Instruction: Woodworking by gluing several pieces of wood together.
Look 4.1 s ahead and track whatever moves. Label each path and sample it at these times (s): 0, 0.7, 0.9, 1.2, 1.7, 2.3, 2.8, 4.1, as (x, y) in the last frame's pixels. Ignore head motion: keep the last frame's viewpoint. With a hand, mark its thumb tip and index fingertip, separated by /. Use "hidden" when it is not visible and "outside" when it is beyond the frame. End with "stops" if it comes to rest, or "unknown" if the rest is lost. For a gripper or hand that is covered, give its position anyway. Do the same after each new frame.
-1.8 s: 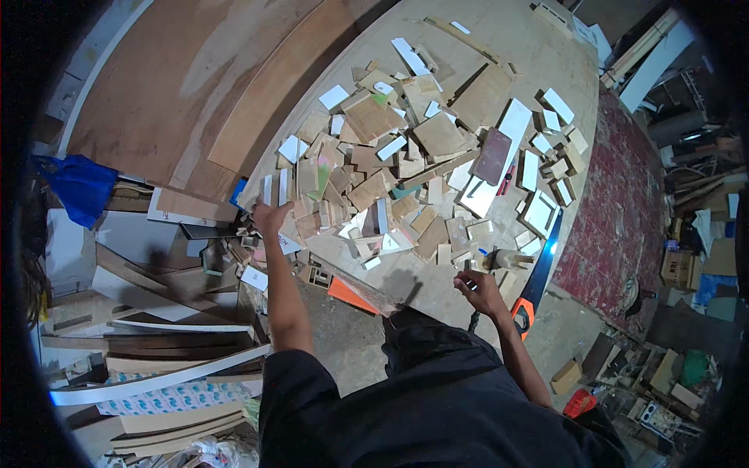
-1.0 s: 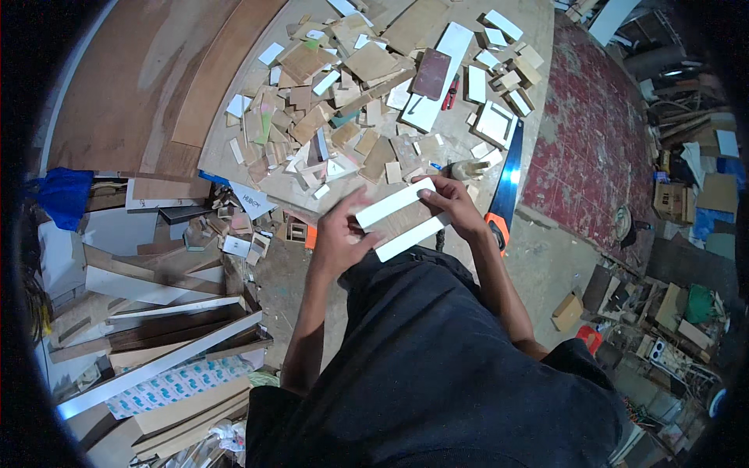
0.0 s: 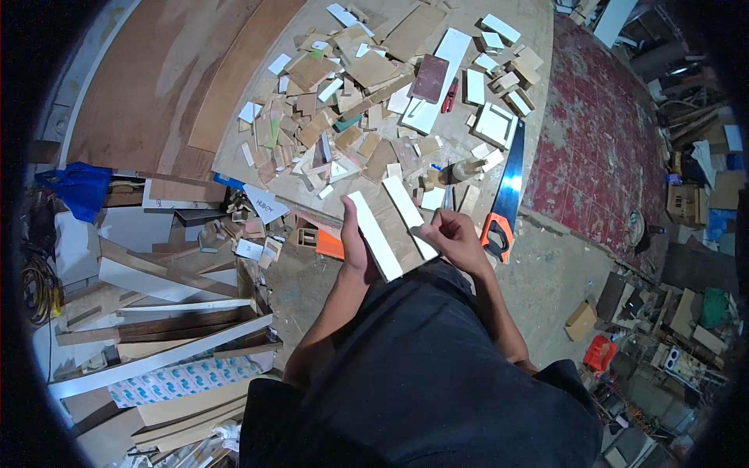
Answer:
wooden block with two white strips: (392, 227) (371, 199) (374, 197) (387, 201) (389, 209) (396, 231) (401, 213) (403, 216)
left hand: (343, 194)/(399, 185) (323, 193)/(367, 174) (327, 200)/(359, 179) (364, 223)/(355, 194) (384, 240)/(355, 192) (372, 247)/(367, 238) (377, 234)/(373, 218) (379, 237)/(376, 228)
right hand: (423, 227)/(432, 237) (410, 237)/(412, 194) (399, 241)/(407, 183) (422, 227)/(419, 179) (425, 239)/(423, 179) (412, 252)/(419, 219) (411, 233)/(429, 208) (427, 210)/(430, 202)

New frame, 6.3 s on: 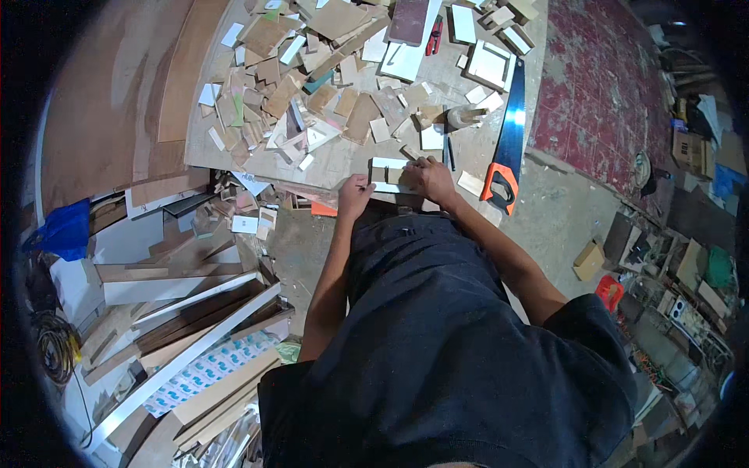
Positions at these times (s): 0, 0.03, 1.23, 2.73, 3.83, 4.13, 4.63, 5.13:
small light wood block: (400, 177) (400, 177) (417, 200) (413, 206) (465, 163) stops
white-faced plywood block: (296, 116) (296, 116) (296, 116) (296, 116) (296, 116) (296, 107) (294, 133) (371, 144)
left hand: (373, 185)/(366, 176) (373, 184)/(366, 174) (399, 192)/(401, 188) (400, 197)/(400, 193) (297, 131)/(285, 133) (310, 116)/(299, 117) (312, 126)/(327, 115) (382, 163)/(378, 140)
right hand: (415, 186)/(408, 167) (414, 186)/(408, 166) (433, 211)/(419, 194) (420, 222)/(428, 199) (477, 161)/(470, 169) (482, 172)/(482, 175) (435, 163)/(432, 166) (386, 185)/(390, 161)

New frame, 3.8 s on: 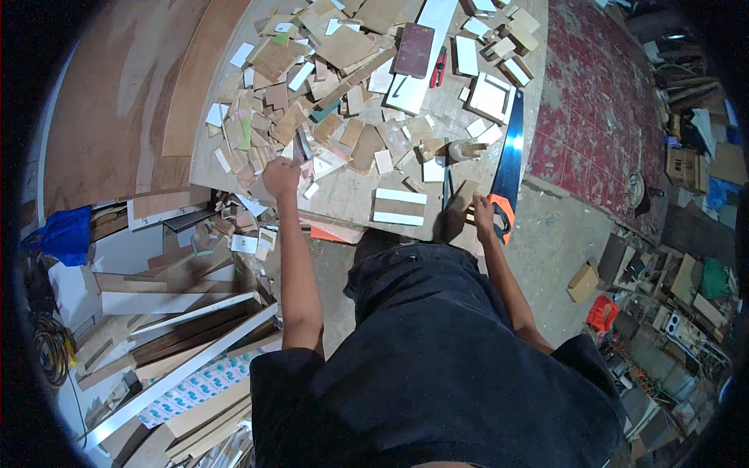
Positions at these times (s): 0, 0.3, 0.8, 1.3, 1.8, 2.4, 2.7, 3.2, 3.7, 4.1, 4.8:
white-faced plywood block: (303, 145) (304, 134) (309, 170) (385, 190) (401, 208) (408, 234) (411, 225) (409, 207) stops
left hand: (302, 157)/(291, 158) (315, 143)/(304, 142) (322, 159)/(336, 147) (391, 201)/(387, 177) (402, 203)/(388, 188) (399, 218)/(381, 202) (406, 218)/(404, 204) (378, 202)/(370, 200) (393, 204)/(385, 202) (389, 204)/(382, 202) (386, 202)/(381, 202)
right hand: (477, 191)/(470, 198) (481, 201)/(481, 204) (438, 196)/(435, 199) (394, 222)/(398, 199) (417, 222)/(421, 217) (464, 207)/(461, 197) (426, 229)/(421, 193) (417, 215)/(417, 197) (422, 219)/(425, 200) stops

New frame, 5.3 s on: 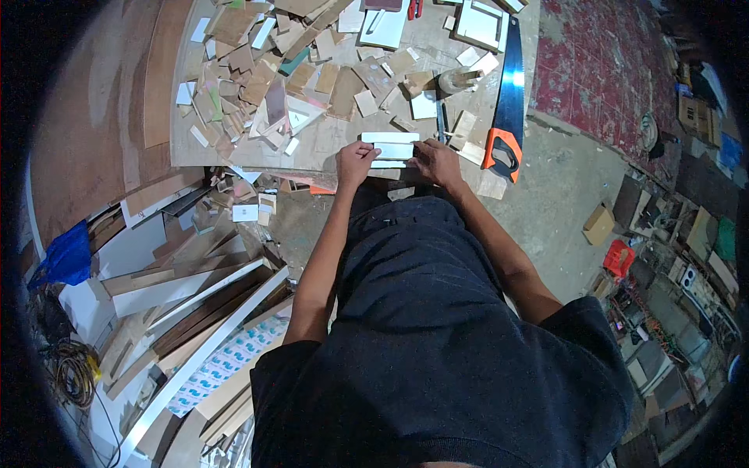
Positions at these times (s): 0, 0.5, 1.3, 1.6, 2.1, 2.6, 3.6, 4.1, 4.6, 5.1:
white-faced plywood block: (393, 151) (394, 150) (388, 151) (386, 151) (384, 152) (385, 147) (319, 127) (285, 119) stops
tan rectangular plywood offcut: (345, 92) (345, 92) (345, 92) (345, 92) (345, 92) (345, 92) (347, 98) (332, 111) (310, 103) (310, 100)
left hand: (379, 151)/(372, 149) (379, 151)/(372, 149) (370, 150)/(365, 147) (369, 147)/(365, 148) (369, 148)/(363, 149) (363, 143)/(361, 144) (360, 122)/(333, 98) (340, 138)/(318, 115) (337, 89)/(322, 70) (347, 95)/(339, 69)
right hand: (414, 159)/(416, 142) (414, 159)/(415, 141) (407, 159)/(409, 139) (407, 161)/(409, 141) (405, 163)/(407, 141) (410, 158)/(411, 139) (383, 69)/(386, 81) (376, 97)/(374, 105) (393, 127)/(393, 137) (398, 129)/(397, 138)

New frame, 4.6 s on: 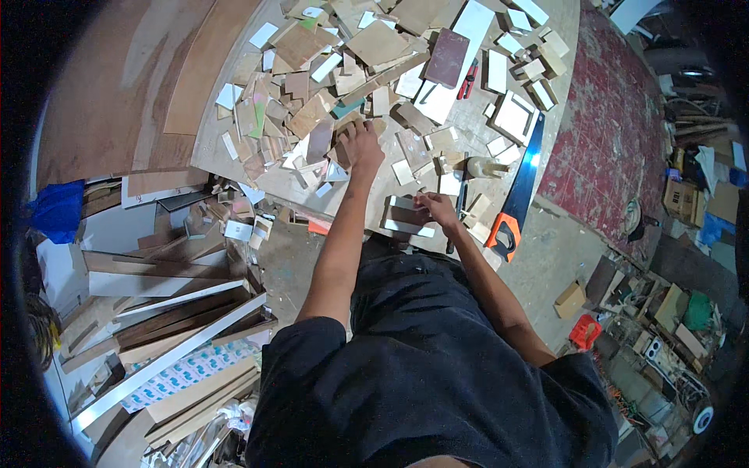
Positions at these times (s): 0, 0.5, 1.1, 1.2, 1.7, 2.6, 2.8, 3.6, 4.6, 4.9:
tan rectangular plywood offcut: (350, 152) (350, 149) (375, 148) stops
long narrow plywood strip: (385, 77) (385, 77) (385, 77) (385, 77) (385, 77) (385, 77) (385, 77) (382, 77) (401, 87) (401, 87)
left hand: (376, 145)/(368, 123) (383, 154)/(383, 127) (348, 134)/(327, 125) (330, 140)/(309, 129) (330, 147)/(306, 131) (321, 151)/(315, 142) (311, 149)/(307, 141) (347, 115)/(342, 96) (334, 53)/(293, 58) (334, 46)/(303, 52)
right hand: (418, 195)/(415, 204) (422, 199)/(418, 206) (424, 201)/(421, 208) (424, 201)/(421, 208) (423, 199)/(420, 206) (429, 204)/(425, 212) (432, 207)/(427, 213) (429, 207)/(424, 212) (427, 193)/(424, 199) (428, 194)/(425, 203)

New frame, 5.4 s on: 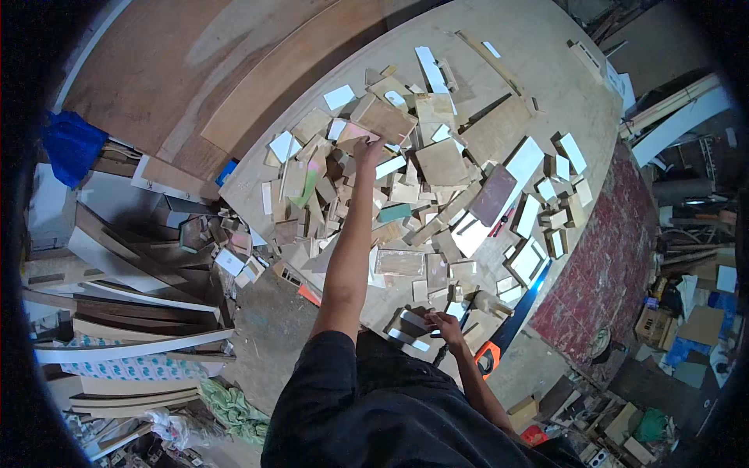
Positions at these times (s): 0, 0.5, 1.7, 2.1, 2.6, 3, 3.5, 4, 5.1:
wooden block with two white strips: (412, 329) (412, 329) hidden (417, 258) stops
square plywood board with edge strip: (384, 119) (387, 119) (393, 317) (377, 325) (407, 336) (405, 321) stops
left hand: (383, 137)/(375, 142) (396, 129)/(390, 135) (365, 328)/(360, 337) (351, 350)/(346, 352) (371, 342)/(367, 330) (371, 303)/(370, 292) (312, 248)/(299, 241) (311, 232)/(306, 229) (277, 217)/(275, 218)
right hand: (430, 312)/(424, 317) (432, 311)/(426, 317) (407, 312)/(428, 283) (420, 283)/(412, 283) (419, 339)/(417, 340) (419, 331)/(432, 319) (419, 345)/(436, 324) (421, 336)/(442, 319) (434, 336)/(443, 326)

